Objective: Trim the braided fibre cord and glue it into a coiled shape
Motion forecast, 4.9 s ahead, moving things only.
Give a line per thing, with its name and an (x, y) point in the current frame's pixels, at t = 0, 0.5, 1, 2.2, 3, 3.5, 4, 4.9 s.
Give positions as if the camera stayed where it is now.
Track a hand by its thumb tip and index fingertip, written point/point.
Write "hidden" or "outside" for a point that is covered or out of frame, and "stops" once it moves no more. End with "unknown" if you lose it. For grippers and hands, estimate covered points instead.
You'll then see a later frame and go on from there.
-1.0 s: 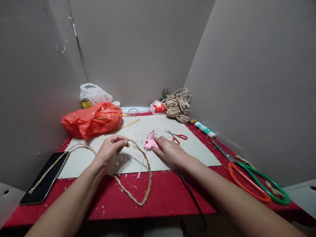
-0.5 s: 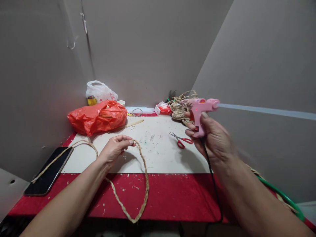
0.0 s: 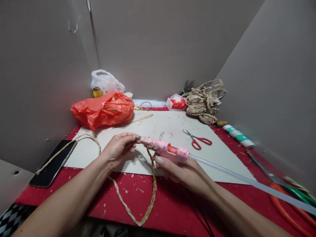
pink hot glue gun: (165, 149) (169, 150) (171, 149) (171, 151) (172, 151) stops
left hand: (137, 138)/(139, 137) (134, 137)/(138, 135) (141, 139)/(140, 136) (142, 138)/(139, 134) (140, 138)/(138, 134) (138, 136)/(136, 133) (136, 136)/(135, 131) (140, 138)/(139, 135)
right hand: (154, 156)/(147, 152) (157, 154)/(148, 140) (157, 154)/(150, 142) (157, 156)/(150, 148) (157, 157)/(150, 151) (157, 159)/(148, 147) (156, 160)/(148, 146) (158, 158)/(150, 144)

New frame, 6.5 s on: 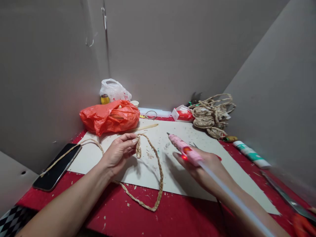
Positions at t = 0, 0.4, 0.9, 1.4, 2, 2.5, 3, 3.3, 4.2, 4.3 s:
pink hot glue gun: (185, 149) (172, 160) (163, 169) stops
braided fibre cord: (139, 145) (140, 148) (140, 150) (144, 156) (143, 156) (149, 153) (152, 156) (156, 159) (159, 159) (159, 160)
left hand: (139, 142)/(137, 138) (142, 144)/(139, 140) (143, 147)/(141, 145) (148, 152)/(145, 148) (147, 152)/(141, 149) (145, 147)/(146, 152) (148, 152)/(151, 161) (152, 157)/(152, 169) (157, 159)/(160, 173) (158, 159)/(158, 174)
right hand: (176, 156)/(175, 153) (176, 163)/(183, 163) (151, 148)/(149, 150) (147, 156)/(150, 161) (147, 155)/(149, 151) (153, 155)/(154, 146) (158, 157)/(161, 149) (162, 160)/(163, 144) (162, 158)/(153, 148) (161, 157)/(153, 152)

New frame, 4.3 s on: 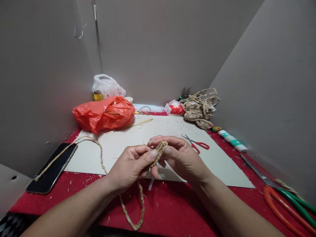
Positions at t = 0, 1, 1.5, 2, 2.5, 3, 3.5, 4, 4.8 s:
braided fibre cord: (159, 151) (154, 148) (156, 148) (157, 148) (152, 149) (154, 150) (147, 145) (141, 138) (139, 139)
right hand: (162, 147)/(153, 144) (153, 143)/(139, 144) unknown

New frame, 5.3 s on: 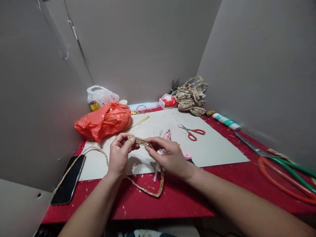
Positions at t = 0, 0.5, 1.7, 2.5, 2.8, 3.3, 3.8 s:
pink hot glue gun: (167, 137) (167, 137) (167, 137) (167, 137) (167, 137) (174, 140) (176, 131)
braided fibre cord: (140, 142) (138, 148) (142, 137) (138, 135) (133, 133) (133, 133) (131, 132)
left hand: (134, 138)/(132, 138) (135, 135)/(138, 142) (145, 142)/(145, 141) (139, 139)/(138, 139) (137, 137)/(134, 137) (135, 137)/(133, 137) (134, 136)/(132, 136)
right hand: (148, 148)/(144, 144) (149, 149)/(143, 146) (149, 145)/(151, 143) (151, 143)/(149, 140) (163, 141)/(163, 139) (175, 140)/(176, 133) (165, 135)/(162, 144)

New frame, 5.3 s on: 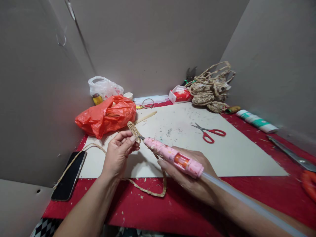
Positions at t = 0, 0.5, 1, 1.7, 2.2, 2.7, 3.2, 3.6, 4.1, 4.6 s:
pink hot glue gun: (173, 157) (173, 158) (173, 159) (171, 160) (171, 161) (175, 134) (170, 148) (173, 136) stops
braided fibre cord: (134, 132) (132, 131) (130, 131) (129, 130) (129, 131) (129, 131) (140, 138) (154, 148) (154, 147) (151, 145)
left hand: (137, 137)/(132, 134) (135, 137)/(131, 134) (134, 136)/(130, 134) (132, 136)/(129, 133) (133, 135)/(129, 134) (132, 136)/(128, 135) (141, 143)/(138, 141) (156, 154)/(151, 151) (155, 154)/(152, 150) (152, 150)/(148, 148)

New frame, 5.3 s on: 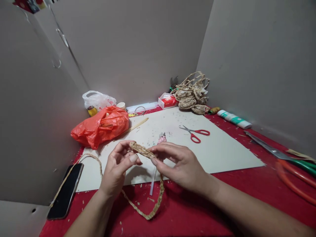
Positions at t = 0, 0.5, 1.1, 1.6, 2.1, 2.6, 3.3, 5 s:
pink hot glue gun: (162, 140) (162, 140) (162, 140) (162, 140) (162, 140) (162, 140) (162, 140) (169, 157)
braided fibre cord: (142, 150) (138, 159) (142, 161) (143, 164) (143, 161) (140, 163) (138, 163) (126, 150)
left hand: (138, 157)/(136, 145) (145, 166)/(142, 156) (147, 170)/(142, 150) (146, 168)/(143, 159) (146, 166)/(143, 161) (148, 167)/(145, 149) (144, 162)/(143, 151) (131, 148)/(128, 147)
right hand: (153, 159)/(148, 155) (152, 164)/(147, 157) (154, 164)/(152, 161) (154, 165)/(151, 164) (155, 163)/(151, 160) (153, 166)/(150, 167) (152, 164)/(147, 160) (157, 169)/(149, 155)

